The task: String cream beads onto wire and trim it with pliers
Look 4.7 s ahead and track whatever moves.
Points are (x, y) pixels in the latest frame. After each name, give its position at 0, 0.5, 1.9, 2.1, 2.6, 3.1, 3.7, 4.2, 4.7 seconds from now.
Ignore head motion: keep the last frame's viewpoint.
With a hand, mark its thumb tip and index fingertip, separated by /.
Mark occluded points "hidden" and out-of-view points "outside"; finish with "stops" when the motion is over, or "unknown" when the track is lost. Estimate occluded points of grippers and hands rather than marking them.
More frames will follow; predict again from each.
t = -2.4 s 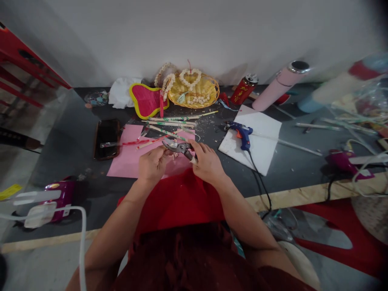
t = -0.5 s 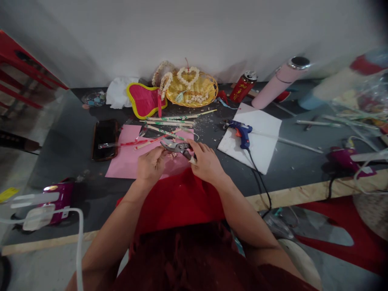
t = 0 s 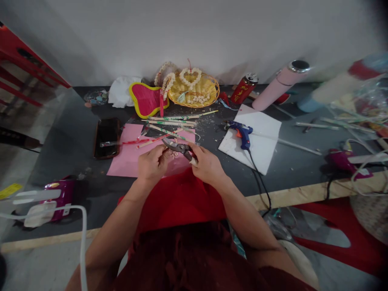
metal cutting pliers with red and black handles: (182, 147) (184, 147) (183, 147) (183, 146) (182, 147) (183, 147) (182, 146) (192, 139) (192, 143)
short cream stick: (166, 148) (167, 149) (165, 146) (167, 146) (165, 146) (165, 147) (163, 146) (167, 143) (186, 158)
left hand: (168, 150)/(170, 151) (169, 151)/(173, 152) (169, 149)/(169, 148) (168, 149)/(170, 147) (168, 149)/(172, 151) (169, 151)/(173, 153) (167, 148)/(169, 154) (168, 148)/(169, 142) (180, 158)/(184, 156)
right hand: (195, 162)/(188, 144) (196, 161)/(188, 142) (194, 161)/(187, 144) (195, 160)/(188, 141) (195, 159)/(188, 143) (196, 160)/(188, 141) (192, 158)/(189, 141) (195, 152)/(201, 135) (193, 150)/(189, 167)

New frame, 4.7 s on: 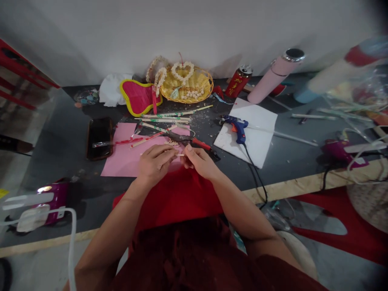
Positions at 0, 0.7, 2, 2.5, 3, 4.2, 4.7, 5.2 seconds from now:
short cream stick: (179, 155) (171, 150) hidden hidden (177, 152) stops
left hand: (174, 155)/(178, 153) (170, 152)/(174, 149) (165, 147)/(167, 144) (167, 148)/(169, 143) (174, 154)/(177, 151) stops
right hand: (186, 147)/(184, 164) (186, 150)/(182, 162) (187, 152)/(179, 147) (182, 152)/(177, 151) (180, 153)/(176, 153) (182, 153)/(178, 154) (183, 153)/(180, 151) (181, 154)/(177, 153)

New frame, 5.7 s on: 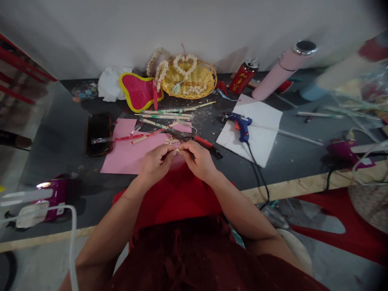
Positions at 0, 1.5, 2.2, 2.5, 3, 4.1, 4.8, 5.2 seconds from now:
left hand: (175, 152)/(177, 152) (175, 152)/(172, 152) (175, 152)/(174, 152) (175, 152)/(175, 152) (175, 153)/(176, 153) (172, 150)/(172, 149) (165, 144)/(164, 146) (164, 144)/(164, 146)
right hand: (181, 152)/(178, 151) (179, 151)/(178, 152) (181, 150)/(180, 152) (182, 151)/(180, 151) (182, 150)/(180, 151) (182, 148)/(180, 148) (192, 147)/(191, 145) (192, 147)/(195, 147)

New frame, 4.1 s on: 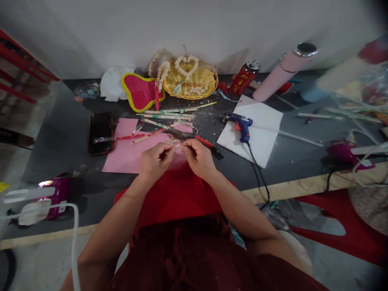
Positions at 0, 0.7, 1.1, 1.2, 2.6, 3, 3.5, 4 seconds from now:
metal cutting pliers with red and black handles: (185, 135) (185, 135) (187, 136) (187, 136) (174, 139) (175, 141) stops
short cream stick: (177, 145) hidden hidden hidden (154, 138) (157, 140) (159, 143) (159, 143)
left hand: (174, 149)/(173, 149) (166, 143)/(166, 145) (165, 144)/(165, 145) (166, 144)/(166, 145) (156, 136)/(158, 140) (160, 141)/(163, 144) (163, 146)/(165, 149) (163, 146)/(164, 146)
right hand: (184, 148)/(181, 148) (193, 147)/(192, 145) (193, 147)/(196, 147) (193, 145)/(197, 147) (191, 159)/(181, 148) (193, 159)/(183, 151) (190, 158)/(182, 137) (192, 157)/(183, 137)

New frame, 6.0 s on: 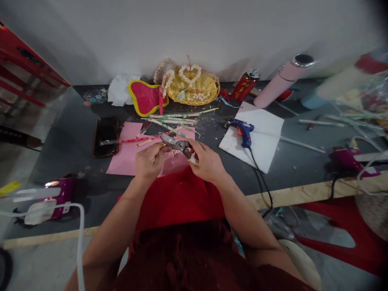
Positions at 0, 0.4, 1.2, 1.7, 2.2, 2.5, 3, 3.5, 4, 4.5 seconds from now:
metal cutting pliers with red and black handles: (181, 145) (182, 146) (182, 145) (181, 146) (181, 145) (180, 144) (210, 130) (239, 107) (222, 112) (191, 122)
long cream stick: hidden hidden hidden hidden hidden hidden (186, 110) (231, 57) (225, 67) (164, 120)
left hand: (167, 147)/(171, 148) (166, 148)/(171, 150) (168, 147)/(171, 147) (167, 147)/(170, 148) (167, 147)/(170, 149) (167, 146)/(170, 148) (178, 158)/(177, 148) (187, 169)/(185, 167) (182, 148)/(185, 145) (155, 136)/(148, 129)
right hand: (192, 160)/(187, 140) (192, 161)/(187, 139) (192, 160)/(187, 137) (192, 161)/(186, 141) (193, 160)/(187, 138) (193, 160)/(187, 140) (200, 142)/(206, 127) (212, 128)/(218, 111) (203, 121)/(212, 107) (193, 141)/(199, 120)

